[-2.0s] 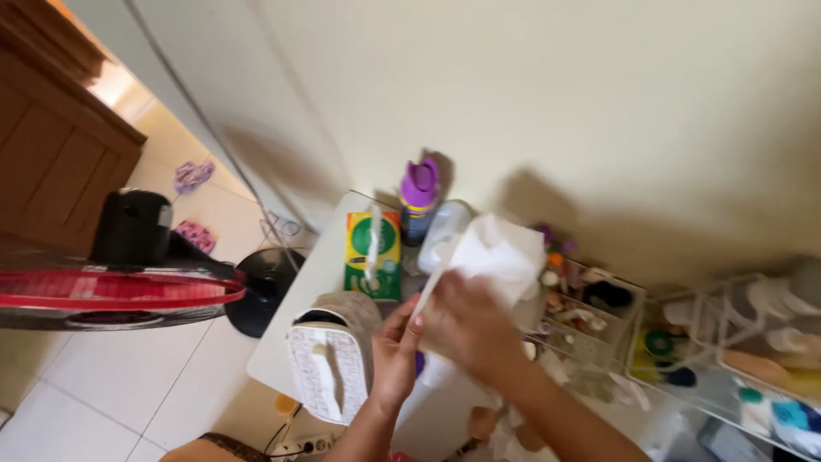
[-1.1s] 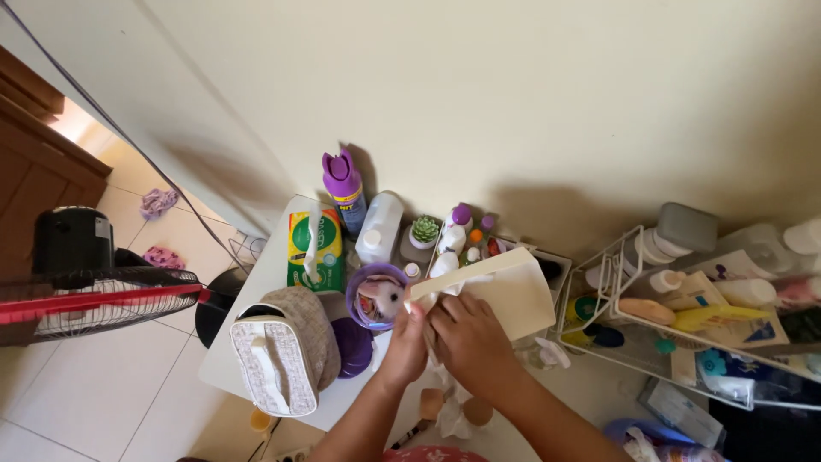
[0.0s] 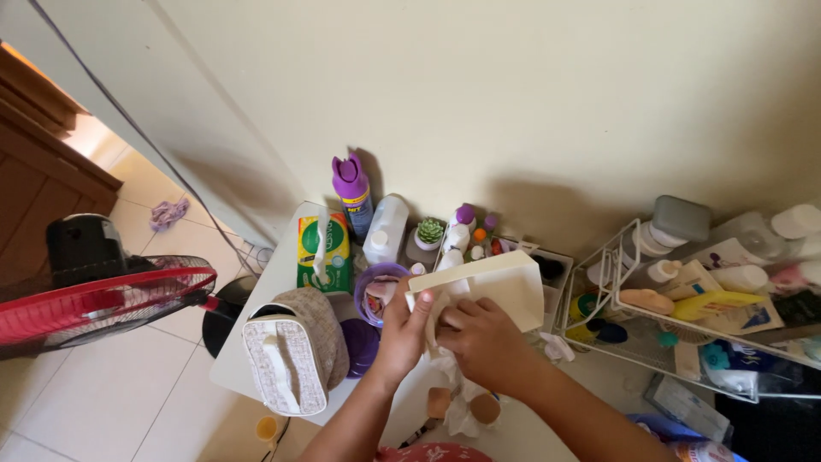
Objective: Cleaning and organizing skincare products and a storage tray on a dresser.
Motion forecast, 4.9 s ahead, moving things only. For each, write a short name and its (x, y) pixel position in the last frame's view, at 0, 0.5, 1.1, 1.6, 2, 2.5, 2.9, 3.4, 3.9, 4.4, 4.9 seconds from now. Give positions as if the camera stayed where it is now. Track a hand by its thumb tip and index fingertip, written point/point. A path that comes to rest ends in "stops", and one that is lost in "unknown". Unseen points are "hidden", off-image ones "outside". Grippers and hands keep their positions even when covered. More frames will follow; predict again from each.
cream rectangular plastic tray: (478, 299) (450, 289) (478, 285) (452, 275) (456, 279) (458, 284) (452, 280) (427, 258) (435, 285) (458, 282) (470, 284)
white cleaning tissue: (443, 336) (508, 301) (434, 328) (463, 274) (461, 281) (446, 324) (457, 306) (472, 282) (474, 253) (462, 277) (461, 292)
left hand: (429, 292)/(432, 284) (409, 279)/(410, 277) (431, 281)/(425, 261) (412, 285)/(407, 267) (406, 294)/(407, 271) (407, 318)/(407, 280) (413, 321)/(399, 276) (377, 298)/(373, 266) (404, 302)/(397, 283) (412, 298)/(418, 276) (411, 309)/(418, 280)
right hand: (457, 348)/(443, 341) (518, 313)/(502, 288) (442, 331)/(435, 321) (466, 300)/(454, 288) (468, 296)/(462, 284) (458, 317)/(446, 302) (421, 331)/(415, 315) (481, 291)/(475, 282) (461, 279)/(455, 265) (460, 308)/(458, 302) (431, 333)/(423, 319)

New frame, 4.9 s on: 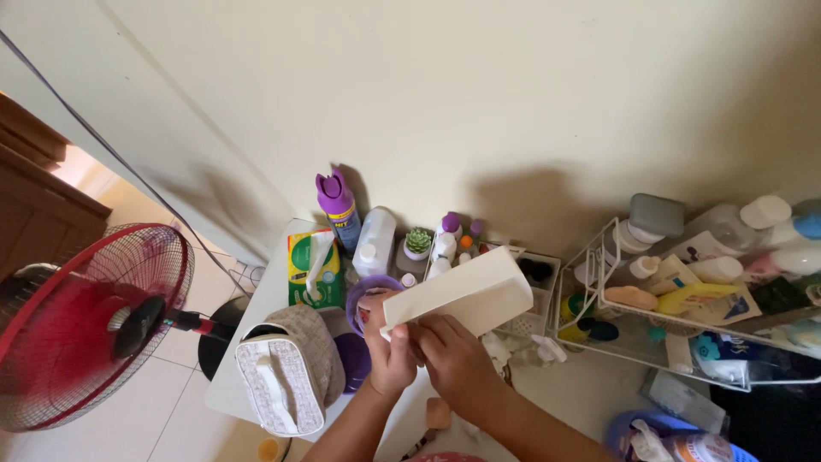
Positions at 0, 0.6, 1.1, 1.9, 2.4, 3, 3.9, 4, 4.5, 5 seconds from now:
cream rectangular plastic tray: (458, 298) (452, 295) (464, 296) (432, 278) (449, 282) (486, 311) (480, 303) (477, 299) (460, 280) (460, 301)
white cleaning tissue: (450, 306) (448, 332) (445, 347) (440, 369) (447, 359) (420, 293) hidden hidden hidden hidden
left hand: (400, 327)/(407, 297) (396, 329)/(393, 294) (424, 335)/(412, 298) (391, 312)/(378, 284) (385, 296)/(393, 280) (419, 293)/(432, 289) (422, 287)/(424, 283) (424, 287)/(425, 287) (409, 291)/(404, 278) (425, 304)/(425, 290)
right hand: (423, 349)/(414, 336) (457, 350)/(440, 335) (436, 352)/(422, 337) (447, 362)/(439, 358) (448, 364)/(447, 359) (428, 323)/(418, 303) (432, 346)/(430, 338) (430, 338)/(430, 328) (427, 322)/(430, 317) (468, 273)/(463, 263)

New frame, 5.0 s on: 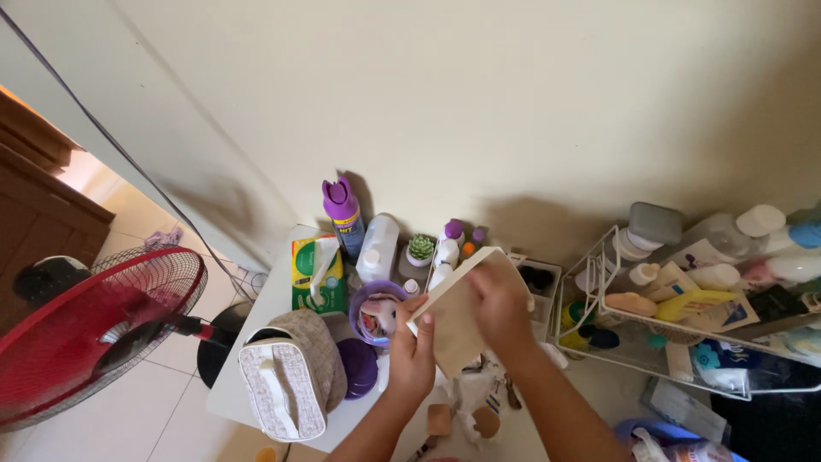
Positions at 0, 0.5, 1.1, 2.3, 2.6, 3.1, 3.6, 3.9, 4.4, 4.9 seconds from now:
cream rectangular plastic tray: (462, 312) (465, 316) (445, 337) (462, 325) (446, 319) (421, 309) (423, 316) (436, 339) (431, 330) (457, 349)
white cleaning tissue: hidden hidden hidden hidden hidden (447, 312) (506, 316) (474, 307) (487, 295) (477, 282)
left hand: (428, 315)/(427, 301) (449, 338)/(436, 316) (400, 308)/(411, 292) (401, 307)/(410, 294) (423, 312)/(408, 299) (381, 294)/(370, 288) (357, 286)/(367, 282) (370, 289)/(383, 281) (387, 309)/(430, 292) (447, 341)/(443, 298)
right hand: (470, 284)/(466, 273) (482, 273)/(477, 264) (421, 339)/(411, 321) (414, 333)/(410, 307) (438, 306)/(437, 275) (450, 324)/(444, 305) (519, 301)/(495, 286) (454, 318)/(457, 293) (494, 288)/(486, 264) (464, 284)/(476, 262)

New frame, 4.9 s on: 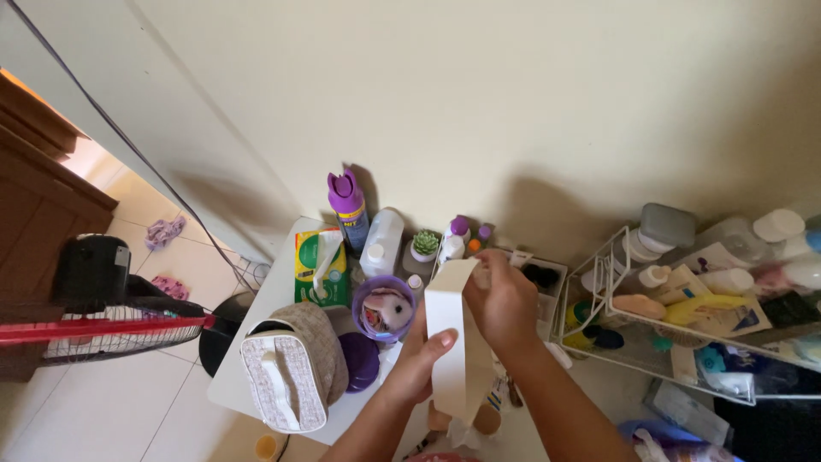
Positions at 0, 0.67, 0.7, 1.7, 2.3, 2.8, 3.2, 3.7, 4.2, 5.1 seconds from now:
cream rectangular plastic tray: (459, 341) (437, 331) (438, 331) (437, 339) (421, 321) (417, 313) (396, 308) (398, 292) (421, 293) (425, 308)
white cleaning tissue: (481, 275) (527, 255) (527, 251) (440, 297) (430, 315) (424, 328) (449, 287) (455, 309) (446, 296) (429, 271)
left hand: (450, 334)/(446, 291) (394, 298)/(437, 290) (393, 296)/(435, 288) (397, 322)/(434, 311) (393, 339)/(418, 284) (389, 331)/(418, 283) (360, 320)/(397, 262) (376, 303)/(393, 253) (354, 262)/(404, 245) (385, 274)/(418, 265)
right hand: (468, 277)/(480, 255) (536, 241)/(529, 228) (537, 240)/(531, 223) (455, 299)/(451, 294) (418, 395)/(418, 393) (428, 348)/(427, 335) (481, 299)/(479, 292) (469, 323)/(459, 306) (475, 322)/(452, 313) (442, 307)/(424, 279)

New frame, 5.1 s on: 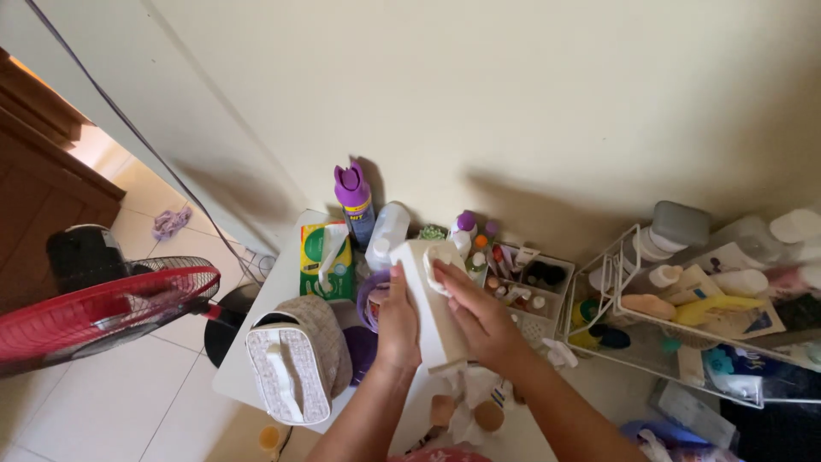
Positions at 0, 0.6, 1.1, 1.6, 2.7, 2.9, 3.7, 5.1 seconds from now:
cream rectangular plastic tray: (432, 305) (394, 268) (402, 279) (429, 283) (445, 296) (447, 299) (436, 301) (437, 304)
white cleaning tissue: (439, 268) (456, 315) (441, 339) (421, 322) (424, 312) (424, 314) (410, 319) (452, 280)
left hand: (394, 270)/(426, 262) (330, 273)/(356, 236) (362, 267)/(388, 249) (365, 286)/(435, 274) (391, 295)/(416, 321) (390, 300)/(415, 325) (386, 302)/(409, 323) (388, 302)/(408, 334)
right hand: (450, 304)/(433, 275) (466, 326)/(455, 316) (455, 346)/(447, 341) (437, 351)/(424, 330) (450, 324)/(434, 309) (445, 333)/(430, 316) (436, 336)/(422, 318) (464, 309)/(459, 302)

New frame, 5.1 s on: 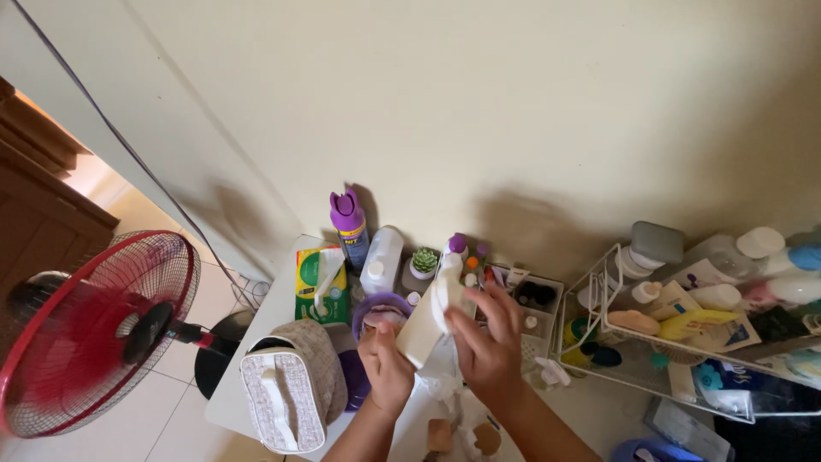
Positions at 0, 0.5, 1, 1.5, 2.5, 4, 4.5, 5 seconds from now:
cream rectangular plastic tray: (431, 323) (435, 320) (449, 307) (434, 289) (423, 279) (407, 280) (416, 281) (471, 310)
white cleaning tissue: (444, 299) (498, 310) (481, 304) (462, 302) (457, 302) (439, 301) (437, 301) (444, 337)
left hand: (382, 323)/(403, 354) (383, 317)/(410, 331) (461, 340)/(469, 312) (453, 327)/(460, 313) (446, 318)/(453, 316) (432, 312)/(436, 310) (432, 312)/(440, 309) (398, 309)/(420, 328)
right hand: (456, 327)/(451, 320) (516, 302)/(520, 289) (486, 305)/(486, 296) (463, 309)/(466, 298) (462, 302)/(468, 299) (443, 302)/(451, 300) (441, 311)/(445, 306) (458, 335)/(453, 330)

